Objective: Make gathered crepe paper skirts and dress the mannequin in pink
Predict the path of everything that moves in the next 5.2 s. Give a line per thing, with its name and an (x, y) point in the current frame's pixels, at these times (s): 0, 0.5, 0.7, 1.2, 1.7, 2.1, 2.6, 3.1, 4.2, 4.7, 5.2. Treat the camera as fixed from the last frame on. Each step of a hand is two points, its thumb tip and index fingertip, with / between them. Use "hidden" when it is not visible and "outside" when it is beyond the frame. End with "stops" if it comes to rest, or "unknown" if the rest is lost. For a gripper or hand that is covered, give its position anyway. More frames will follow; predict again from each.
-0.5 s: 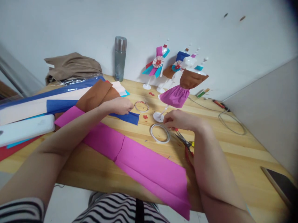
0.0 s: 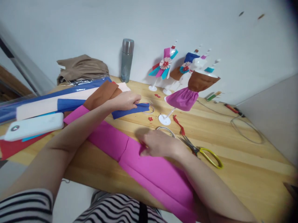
bright pink crepe paper: (126, 151) (123, 138) (122, 143) (122, 143) (119, 128) (113, 130) (109, 128) (109, 127) (100, 117) (91, 99) (92, 97)
dark blue crepe paper strip: (128, 111) (103, 94) (99, 101) (98, 96) (122, 107) (113, 101) (108, 110) (106, 108) (106, 108) (100, 87) (111, 86)
brown crepe paper: (102, 94) (102, 94) (102, 94) (111, 91) (131, 104) (121, 100) (137, 113) (122, 109) (122, 109) hidden hidden
pale pink crepe paper: (54, 104) (54, 104) (54, 104) (54, 104) (54, 104) (54, 104) (54, 104) (78, 97) (99, 68) (109, 69) (28, 98)
left hand: (135, 106)/(134, 106) (106, 90)/(104, 85) (106, 95)/(105, 89) (108, 79)/(111, 79) (120, 109)/(126, 109) (113, 104)/(114, 97) (119, 117)/(119, 115) (109, 100)/(109, 95) (98, 75)/(97, 77) (99, 80)/(97, 82) (103, 91)/(105, 88)
right hand: (141, 155)/(143, 147) (141, 141)/(144, 141) (139, 144)/(139, 143) (139, 143)/(140, 143) (136, 127)/(136, 127) (131, 129)/(131, 128) (125, 126)/(123, 114) (123, 124)/(120, 118) (112, 115)/(113, 113) (108, 93)/(110, 91) unknown

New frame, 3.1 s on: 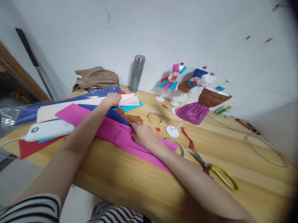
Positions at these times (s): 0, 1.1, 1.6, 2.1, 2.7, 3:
bright pink crepe paper: (118, 134) (111, 124) (104, 106) (105, 105) (102, 101) (99, 100)
dark blue crepe paper strip: (115, 115) (115, 115) (112, 95) (121, 94) (117, 92) hidden
brown crepe paper: (131, 118) (131, 118) hidden hidden (99, 112) (94, 114)
pale pink crepe paper: (91, 103) (113, 78) (121, 80) (50, 103) (43, 105) (39, 109)
white tape roll: (175, 147) (175, 147) (175, 147) (175, 147) (146, 127) (156, 135)
small red paper flower: (158, 129) hidden hidden hidden hidden (153, 132)
left hand: (119, 108)/(119, 103) (112, 85)/(111, 86) (113, 89)/(111, 91) (116, 100)/(117, 97) (109, 95)/(110, 93) (106, 90)/(106, 89)
right hand: (132, 132)/(130, 126) (122, 123)/(123, 121) (120, 102)/(121, 100) unknown

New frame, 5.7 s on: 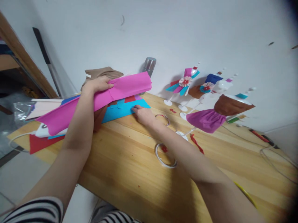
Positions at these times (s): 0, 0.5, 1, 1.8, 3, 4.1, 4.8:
bright pink crepe paper: (103, 99) (103, 100) (105, 99) (106, 99) (108, 105) (110, 106) (108, 107)
dark blue crepe paper strip: hidden hidden hidden hidden (128, 94) (127, 99) (121, 95)
brown crepe paper: (100, 116) (100, 117) (100, 113) (103, 111) (132, 98) hidden (129, 100)
pale pink crepe paper: (47, 107) (46, 105) (46, 102) (49, 99) (129, 89) (131, 95) (133, 77)
left hand: (114, 85)/(113, 85) (114, 87)/(112, 86) (116, 88)/(114, 88) (117, 90)/(115, 90) (120, 93)/(120, 93) (125, 98)/(121, 99) (123, 85)/(121, 88)
right hand: (136, 112)/(133, 113) (135, 110)/(133, 111) (136, 108)/(133, 108) (137, 105)/(134, 105) (137, 111)/(133, 106) (139, 111)/(133, 100) (134, 113)/(129, 108)

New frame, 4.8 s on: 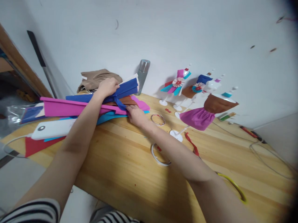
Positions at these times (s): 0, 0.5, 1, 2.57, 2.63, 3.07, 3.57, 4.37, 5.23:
bright pink crepe paper: (105, 109) (105, 109) (87, 116) (103, 105) (103, 106) (100, 110) (103, 111) stops
dark blue crepe paper strip: (116, 97) (118, 112) (120, 118) (115, 104) (116, 107) (109, 111) (109, 116) stops
brown crepe paper: (125, 101) (81, 116) stops
pale pink crepe paper: (128, 79) (128, 100) (43, 108) (43, 108) (43, 108) (43, 108) (58, 107) (78, 105) (63, 107)
left hand: (119, 87)/(117, 89) (120, 102)/(118, 102) (117, 114)/(122, 108) (116, 98)/(118, 94) (117, 101)/(119, 95) (113, 96)/(116, 95) unknown
right hand: (130, 114)/(125, 109) (144, 113)/(139, 113) (142, 124)/(136, 124) (133, 118)/(128, 117) (133, 118)/(128, 117) (123, 117)/(121, 108) (124, 115)/(122, 100) (127, 115)/(122, 109) (128, 117)/(123, 106)

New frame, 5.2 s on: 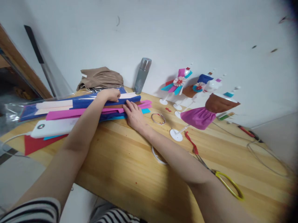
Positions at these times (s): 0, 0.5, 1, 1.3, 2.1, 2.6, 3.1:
bright pink crepe paper: (104, 110) (104, 110) (107, 105) (85, 103) stops
dark blue crepe paper strip: (111, 115) (111, 115) (112, 114) (111, 118) (120, 103) (92, 100) (91, 100)
pale pink crepe paper: (63, 105) (61, 106) (43, 106) stops
turquoise crepe paper: (114, 118) (114, 118) (114, 118) (114, 118) (117, 109) (114, 106) (115, 106)
left hand: (117, 102)/(117, 101) (120, 109)/(120, 106) (120, 99)/(122, 96) (120, 113)/(123, 106) (120, 106)/(120, 102) (114, 103)/(118, 100) (114, 102)/(116, 100)
right hand: (129, 115)/(123, 105) (129, 114)/(125, 103) (129, 117)/(125, 117) (129, 113)/(123, 107) (138, 101)/(135, 102) (138, 95)/(135, 96) (137, 94)/(137, 92)

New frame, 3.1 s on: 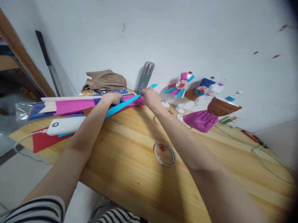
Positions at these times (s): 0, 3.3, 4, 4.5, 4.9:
dark blue crepe paper strip: (98, 101) (124, 121) stops
turquoise crepe paper: (119, 107) (205, 170) (172, 172) (149, 173) (143, 164)
white tape roll: (164, 154) (164, 154) (164, 154) (166, 153) (164, 135)
small red paper flower: (163, 149) (163, 149) (163, 149) (163, 149) (159, 127)
left hand: (118, 104)/(120, 101) (151, 126)/(151, 133) (143, 138)/(140, 142) (155, 146)/(157, 149) (155, 136)/(153, 138)

